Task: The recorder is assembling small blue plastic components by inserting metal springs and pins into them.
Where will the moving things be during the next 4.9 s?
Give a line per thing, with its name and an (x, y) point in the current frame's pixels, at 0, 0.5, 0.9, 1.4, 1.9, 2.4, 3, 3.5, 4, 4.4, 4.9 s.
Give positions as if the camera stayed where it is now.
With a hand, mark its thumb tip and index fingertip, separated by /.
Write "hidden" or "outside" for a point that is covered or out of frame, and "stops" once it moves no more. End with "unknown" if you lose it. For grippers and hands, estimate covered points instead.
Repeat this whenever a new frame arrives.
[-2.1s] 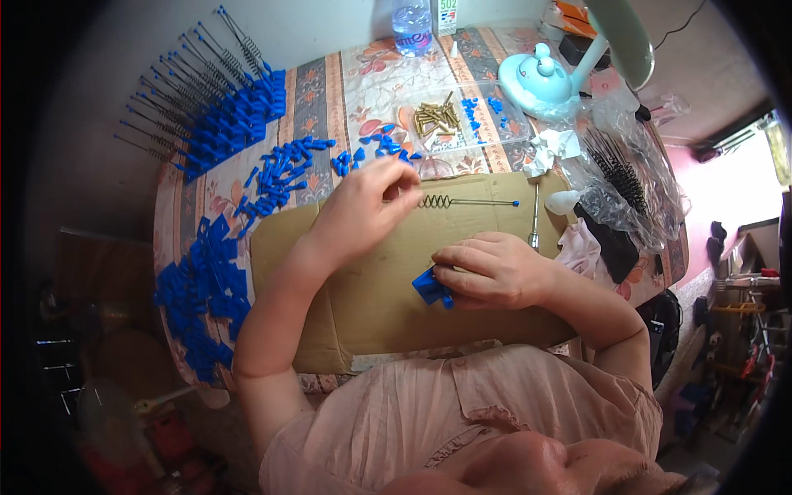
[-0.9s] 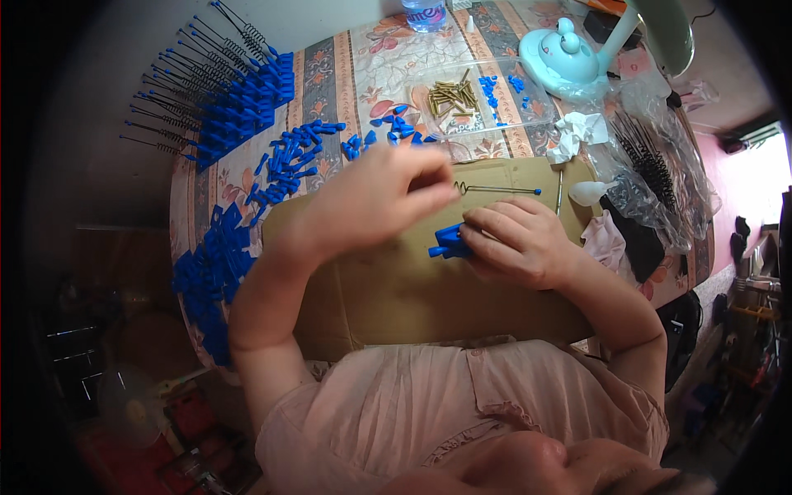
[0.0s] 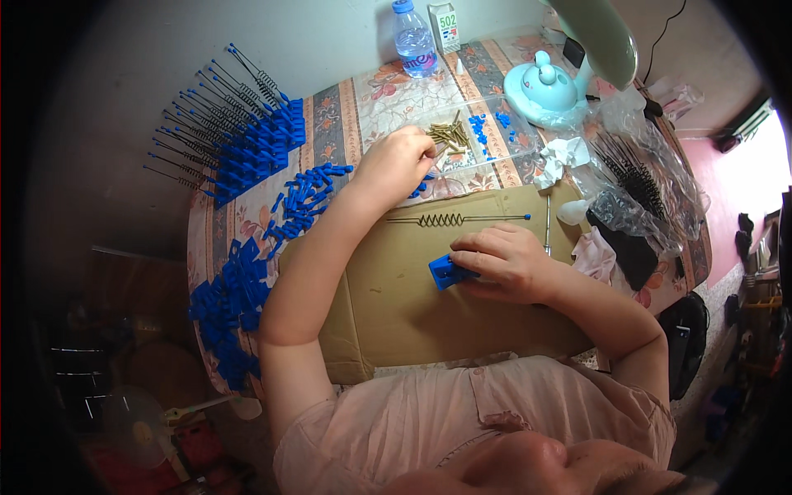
brass screw: hidden hidden (454, 152) (445, 262) hidden hidden hidden hidden hidden hidden hidden
left hand: (431, 159)/(429, 154) (460, 157)/(444, 154) (445, 157)/(437, 155) (440, 266)/(439, 256) (446, 266)/(444, 259) (444, 268)/(443, 260) stops

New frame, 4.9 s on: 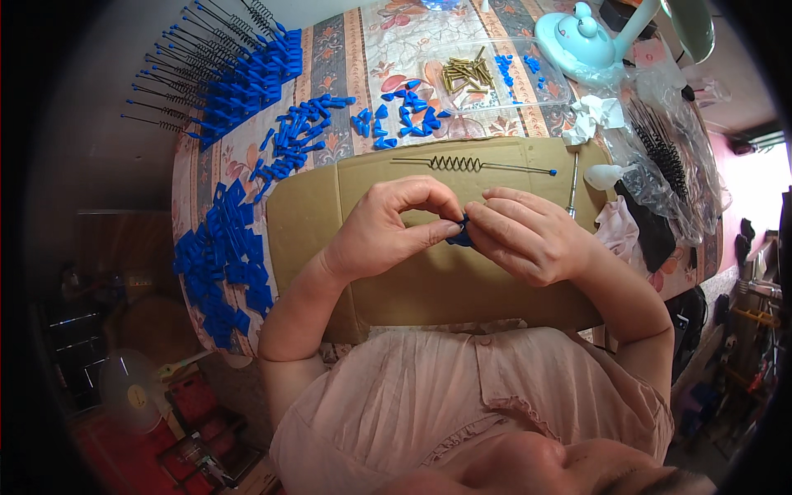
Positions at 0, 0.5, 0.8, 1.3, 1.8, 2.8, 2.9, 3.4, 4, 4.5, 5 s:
blue plastic base with pivot peg: (462, 233) (464, 232) (463, 231) (464, 230) (463, 231) (460, 233) (464, 232) (466, 218) (468, 211) (465, 208) (419, 164)
brass screw: hidden hidden hidden hidden (464, 228) (464, 229) (464, 229) (468, 213) hidden hidden hidden
left hand: (453, 226)/(454, 217) (452, 234)/(460, 220) (454, 232)/(462, 208) (456, 225)/(467, 200) (454, 221)/(468, 193) (456, 230)/(475, 197) (454, 228)/(476, 196) (461, 239)/(466, 201) (457, 229)/(457, 199) (458, 221)/(453, 192) (396, 166)/(414, 157)

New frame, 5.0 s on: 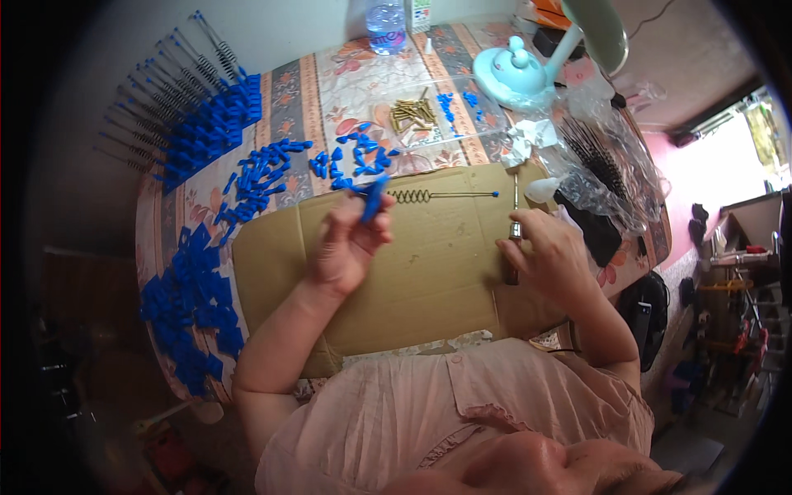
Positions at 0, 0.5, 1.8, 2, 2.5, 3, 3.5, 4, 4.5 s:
blue plastic base with pivot peg: (374, 198) (401, 205) (388, 198) stops
screwdriver: (515, 228) (521, 236) (462, 246) (457, 243) (469, 242) (463, 240) (466, 238) (463, 238) (470, 235)
left hand: (353, 202)/(369, 192) (395, 221)/(385, 199) (388, 220)/(368, 203) (389, 221)/(366, 206) (402, 229)/(375, 212) stops
right hand: (503, 245)/(513, 216) (516, 263)/(524, 218) (471, 270)/(472, 240) (472, 260)/(465, 235) (473, 261)/(472, 232) (475, 260)/(468, 240) (481, 250)/(476, 238) (479, 250)/(474, 239) (483, 255)/(479, 237)

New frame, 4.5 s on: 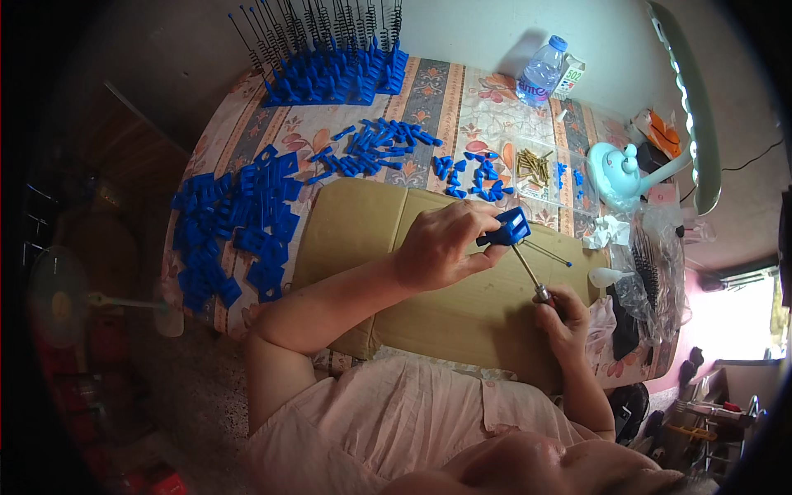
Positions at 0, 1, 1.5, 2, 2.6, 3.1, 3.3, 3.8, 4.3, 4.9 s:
blue plastic base with pivot peg: (509, 228) (506, 224) (505, 222) (503, 221) (501, 215) stops
right hand: (536, 310)/(539, 293) (533, 311)/(543, 283) (535, 309)/(540, 289) (535, 309)/(540, 291) (536, 310)/(550, 280) (537, 311)/(546, 287) (544, 302)/(540, 283) (549, 304)/(550, 288) (554, 304)/(561, 282) (539, 307)/(544, 288)

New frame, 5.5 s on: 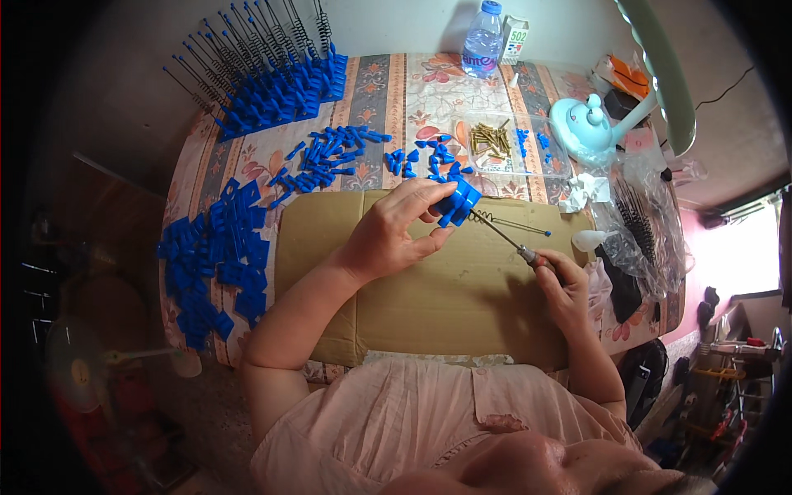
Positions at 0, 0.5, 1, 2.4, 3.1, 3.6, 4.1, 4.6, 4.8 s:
blue plastic base with pivot peg: (458, 202) (445, 207) (448, 210) (445, 212) (445, 215) (444, 219) (445, 220) (446, 227) (445, 227)
screwdriver: (523, 251) (515, 258) (517, 259) (512, 259) (514, 258) (512, 266) stops
left hand: (443, 228)/(455, 184) (451, 238)/(441, 186) (449, 238)/(452, 186) (437, 227)/(445, 200) (437, 229)/(445, 212) (436, 233)/(443, 213) (438, 232)/(447, 214) (442, 239)/(452, 219) (442, 241)/(453, 219)
right hand: (538, 270)/(534, 256) (529, 277)/(526, 261) (530, 278)/(530, 261) (525, 282)/(537, 257) (530, 280)/(535, 249) (526, 294)/(528, 269) (531, 281)/(520, 275) (518, 286)/(518, 260) (518, 288)/(516, 263)

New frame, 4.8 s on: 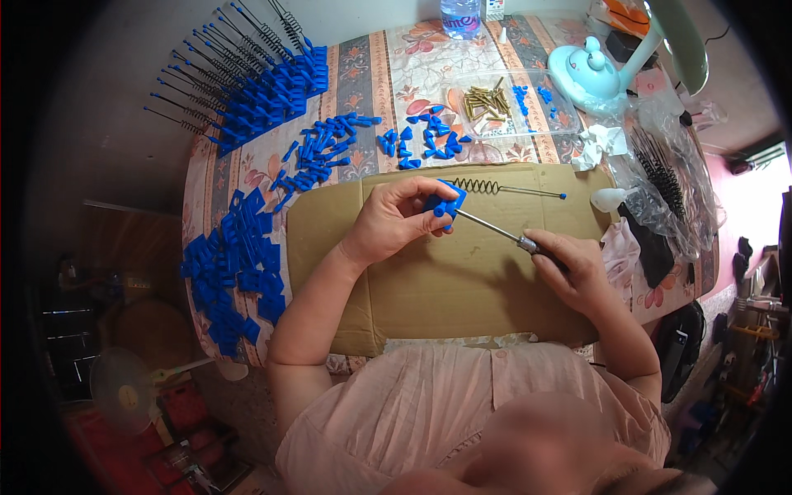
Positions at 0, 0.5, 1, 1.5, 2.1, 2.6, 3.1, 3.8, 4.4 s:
blue plastic base with pivot peg: (447, 204) (447, 203) (446, 204) (446, 205) (439, 186) (435, 184) (453, 212) (470, 242) (476, 242)
screwdriver: (523, 243) (523, 246) (523, 247) (524, 247) (533, 229) (541, 223) (541, 227) (538, 244) (496, 263)
left hand: (445, 220)/(454, 195) (447, 221)/(455, 195) (445, 226)/(453, 199) (447, 226)/(455, 200) (438, 199)/(445, 175) (431, 191)/(435, 168) (455, 222)/(460, 205) (459, 253)/(468, 230) (468, 250)/(472, 234)
right hand: (535, 260)/(530, 233) (538, 259)/(526, 241) (538, 255)/(522, 247) (537, 252)/(521, 247) (546, 243)/(536, 230) (551, 239)/(541, 224) (551, 242)/(541, 227) (520, 261)/(531, 241) (491, 265)/(487, 231)

